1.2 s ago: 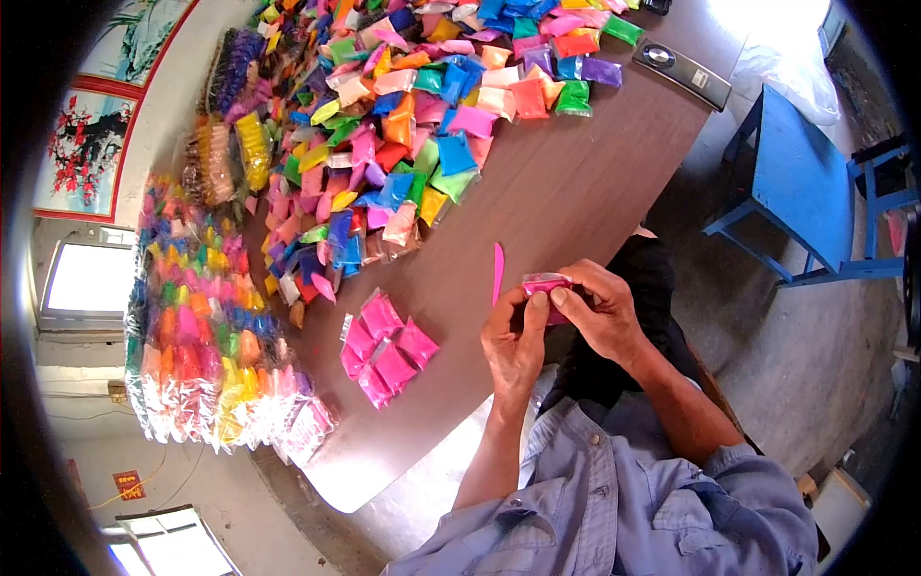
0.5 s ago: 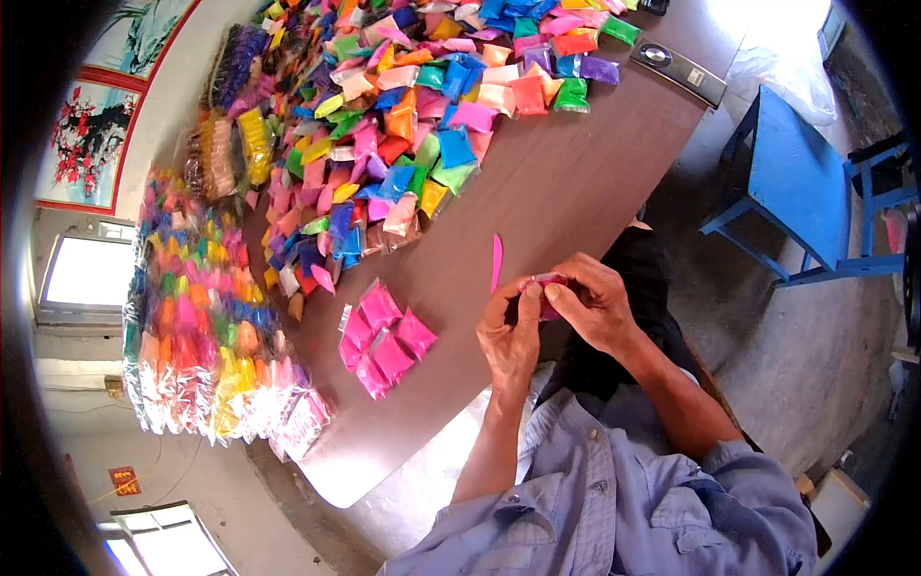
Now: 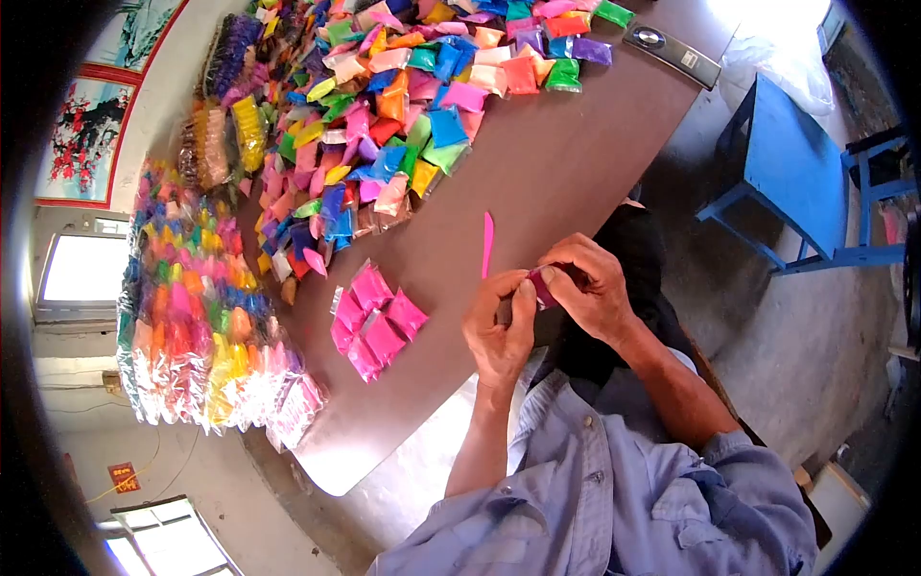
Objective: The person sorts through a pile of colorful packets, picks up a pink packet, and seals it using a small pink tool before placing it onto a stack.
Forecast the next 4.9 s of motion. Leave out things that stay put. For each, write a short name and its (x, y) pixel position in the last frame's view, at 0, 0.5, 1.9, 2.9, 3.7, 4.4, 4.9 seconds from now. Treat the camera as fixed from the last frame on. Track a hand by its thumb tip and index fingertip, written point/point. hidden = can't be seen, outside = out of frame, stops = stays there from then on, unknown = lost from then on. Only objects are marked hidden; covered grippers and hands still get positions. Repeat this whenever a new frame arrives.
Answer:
small pink packet: (543, 287) (542, 295) (546, 295) (547, 298) (552, 292) (547, 306) (548, 324)
pink plastic knife tool: (488, 243) (488, 243) (488, 243) (488, 243) (489, 244) (502, 297) (497, 300)
left hand: (523, 286)/(524, 280) (529, 289)/(531, 287) (528, 294)/(524, 288) (525, 296)/(522, 288) (482, 254)/(477, 255) (488, 306)/(488, 297) (495, 294)/(495, 281)
right hand: (549, 272)/(548, 266) (547, 286)/(545, 280) (548, 283)/(548, 277) (547, 282)/(547, 278) (556, 280)/(557, 274) (555, 292)/(552, 286) (548, 304)/(540, 302)

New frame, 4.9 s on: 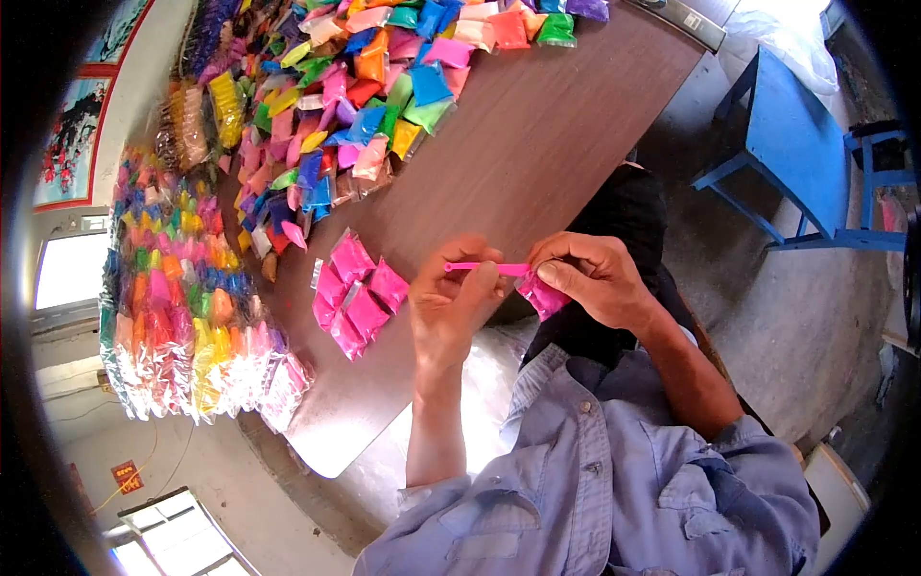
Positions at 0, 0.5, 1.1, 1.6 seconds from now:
pink plastic knife tool: (486, 268) (462, 270) (463, 276) (465, 278)
left hand: (484, 262)/(484, 247) (456, 260)/(464, 257) (460, 266)/(465, 267) (463, 268)/(465, 267)

